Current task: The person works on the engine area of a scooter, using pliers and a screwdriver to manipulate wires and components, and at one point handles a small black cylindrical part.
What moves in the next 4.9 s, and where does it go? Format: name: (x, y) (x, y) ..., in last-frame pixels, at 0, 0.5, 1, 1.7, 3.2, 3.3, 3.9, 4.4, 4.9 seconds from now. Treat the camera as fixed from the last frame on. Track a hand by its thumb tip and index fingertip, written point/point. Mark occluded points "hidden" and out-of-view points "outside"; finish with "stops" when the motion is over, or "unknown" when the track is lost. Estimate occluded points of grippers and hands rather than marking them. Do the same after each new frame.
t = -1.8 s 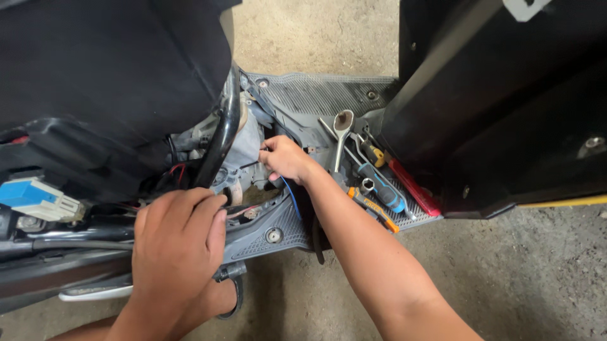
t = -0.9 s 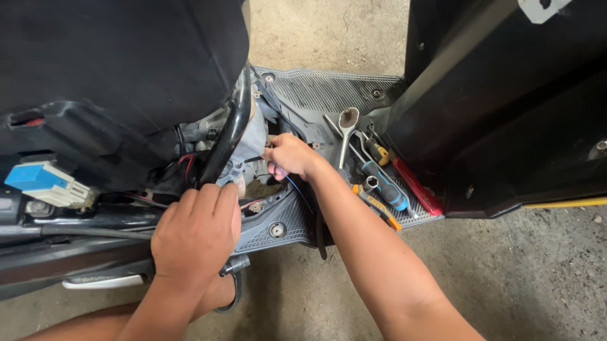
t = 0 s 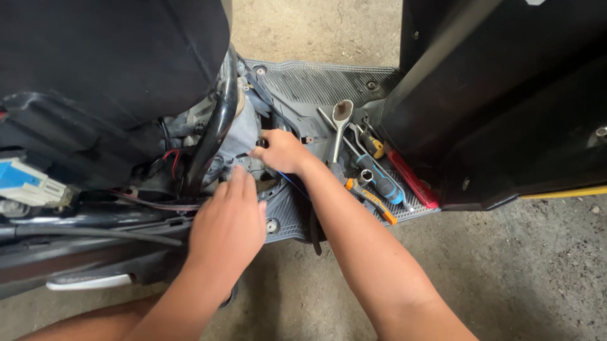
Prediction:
left hand: (263, 200)/(246, 179) (278, 204)/(229, 161) (276, 214)/(227, 166) (271, 216)/(232, 184) (270, 212)/(230, 182) (269, 210)/(230, 186) (269, 210)/(227, 190) (269, 211)/(226, 196) (270, 210)/(230, 195)
right hand: (248, 153)/(255, 142) (253, 151)/(259, 152) (253, 151)/(259, 152) (250, 153)/(253, 142) (251, 153)/(256, 151) (250, 147)/(251, 145) (248, 151)/(255, 149) (249, 149)/(255, 143) (253, 142)/(250, 143)

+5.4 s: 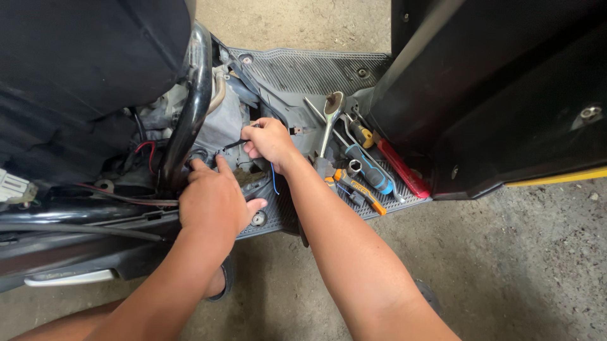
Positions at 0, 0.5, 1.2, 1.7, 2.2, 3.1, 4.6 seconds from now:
black cylindrical socket: (254, 127) (248, 130) (247, 134) (247, 131) (246, 133) (247, 130) (244, 135)
left hand: (260, 204)/(213, 157) (263, 204)/(206, 170) (263, 202)/(209, 174) (263, 201)/(209, 176) (263, 200)/(208, 175) (263, 201)/(210, 178) (260, 202)/(213, 180)
right hand: (243, 133)/(244, 135) (240, 135)/(237, 139) (235, 142)/(237, 137) (236, 139)/(237, 137) (234, 140)/(235, 136) (233, 142)/(234, 135) (230, 144)/(236, 141)

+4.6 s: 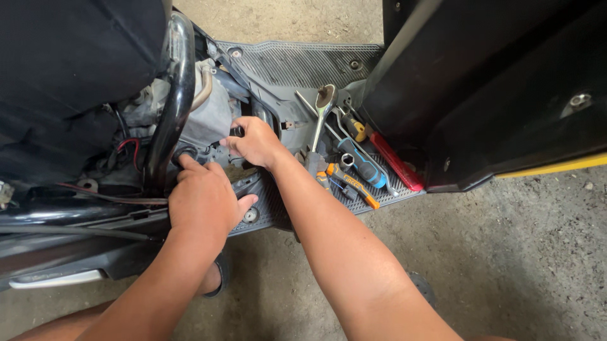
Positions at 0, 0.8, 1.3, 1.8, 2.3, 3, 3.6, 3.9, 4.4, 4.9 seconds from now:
black cylindrical socket: (236, 132) (236, 132) (236, 132) (236, 131) (248, 137) (333, 88) (297, 109) (286, 120) (286, 126) (286, 126)
short silver socket: (346, 161) (346, 161) (346, 161) (346, 161) (346, 161) (346, 161) (346, 164) (346, 165) (346, 168) (310, 140)
thin blue wire: hidden hidden hidden (260, 183) (280, 160) (262, 153) stops
left hand: (252, 200)/(204, 178) (251, 200)/(204, 177) (252, 200)/(203, 178) (252, 200)/(204, 177) (253, 200)/(203, 175) (254, 200)/(204, 176) (253, 201)/(202, 167) (254, 199)/(209, 163) (254, 198)/(209, 160) (266, 188)/(242, 170)
right hand: (222, 141)/(229, 138) (221, 141)/(226, 137) (221, 142)/(228, 139) (224, 143)/(227, 138) (251, 131)/(252, 134) (332, 90)/(344, 81) (304, 120)/(312, 104) (297, 133)/(307, 114) (344, 186)/(343, 163) (312, 147)/(306, 133)

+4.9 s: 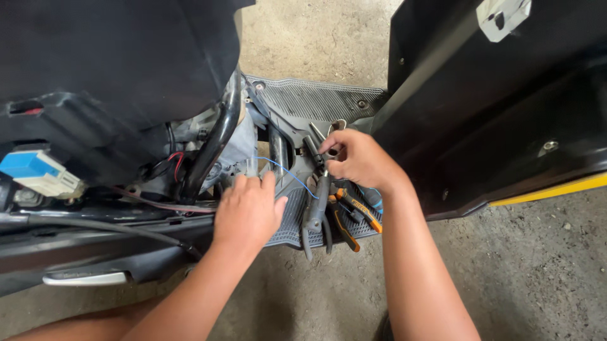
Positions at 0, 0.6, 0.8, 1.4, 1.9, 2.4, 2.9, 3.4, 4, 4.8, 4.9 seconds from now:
short silver socket: (327, 159) (328, 171) (326, 169) (316, 160) (294, 159) (285, 158) (279, 155) (252, 158) hidden hidden hidden
thin blue wire: (288, 172) (313, 170) (313, 165) hidden hidden (305, 160) (308, 166) hidden hidden hidden hidden
left hand: (285, 199)/(264, 183) (298, 169)/(297, 171) (298, 167)/(300, 167) (300, 164)/(300, 163) (299, 167)/(292, 157) (287, 166)/(278, 160) (285, 179)/(272, 166) (262, 213)/(228, 185) (261, 218)/(224, 184) (259, 216)/(227, 189) (261, 217)/(229, 189)
right hand: (327, 166)/(322, 154) (330, 172)/(326, 169) (326, 170)/(324, 167) (312, 167)/(316, 160) (304, 161)/(309, 159) (317, 164)/(303, 147) (282, 157)/(285, 154) (251, 158)/(253, 154) (244, 160)/(248, 156) stops

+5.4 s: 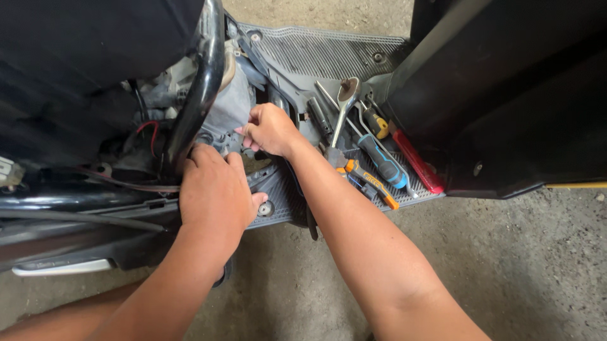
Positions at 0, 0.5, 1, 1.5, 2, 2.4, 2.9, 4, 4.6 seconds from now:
black cylindrical socket: (320, 116) (320, 116) (320, 116) (320, 116) (320, 116) (320, 116) (320, 116) (320, 116) (305, 112)
short silver socket: hidden hidden hidden hidden hidden hidden (261, 138) (347, 140) hidden
thin blue wire: hidden hidden hidden hidden hidden hidden hidden (285, 151) (308, 164)
left hand: (261, 198)/(220, 169) (262, 199)/(221, 169) (262, 199)/(222, 170) (264, 196)/(222, 172) (265, 195)/(221, 173) (266, 195)/(221, 173) (264, 192)/(220, 169) (264, 189)/(227, 161) (306, 167)/(302, 165)
right hand: (235, 127)/(246, 136) (244, 130)/(249, 126) (237, 132)/(246, 132) (235, 131)/(247, 134) (235, 135)/(246, 129) (240, 130)/(243, 132) (257, 128)/(268, 135) (347, 134)/(343, 120) (316, 126)/(324, 99)

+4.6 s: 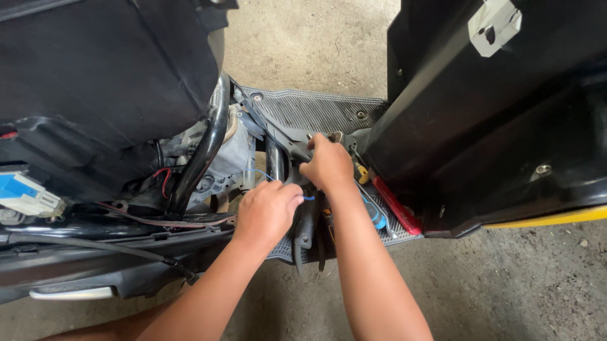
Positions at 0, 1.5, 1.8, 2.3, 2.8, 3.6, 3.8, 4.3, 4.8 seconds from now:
black cylindrical socket: (301, 154) (339, 165) (334, 160) (320, 166) (316, 170) (326, 172) (325, 170) (318, 171) (311, 167)
thin blue wire: (303, 198) (309, 168) (306, 169) hidden hidden hidden hidden hidden hidden
left hand: (301, 201)/(297, 198) (302, 171)/(303, 168) (298, 174)/(301, 170) (293, 176)/(298, 155) (285, 175)/(291, 160) (287, 169)/(287, 170) (289, 170)/(288, 169) (293, 171)/(293, 167) (286, 166)/(289, 164)
right hand: (310, 166)/(317, 143) (359, 161)/(358, 155) (354, 156)/(353, 148) (338, 163)/(340, 156) (333, 174)/(336, 163) (342, 176)/(345, 164) (341, 175)/(345, 163) (335, 176)/(341, 164) (327, 172)/(331, 159)

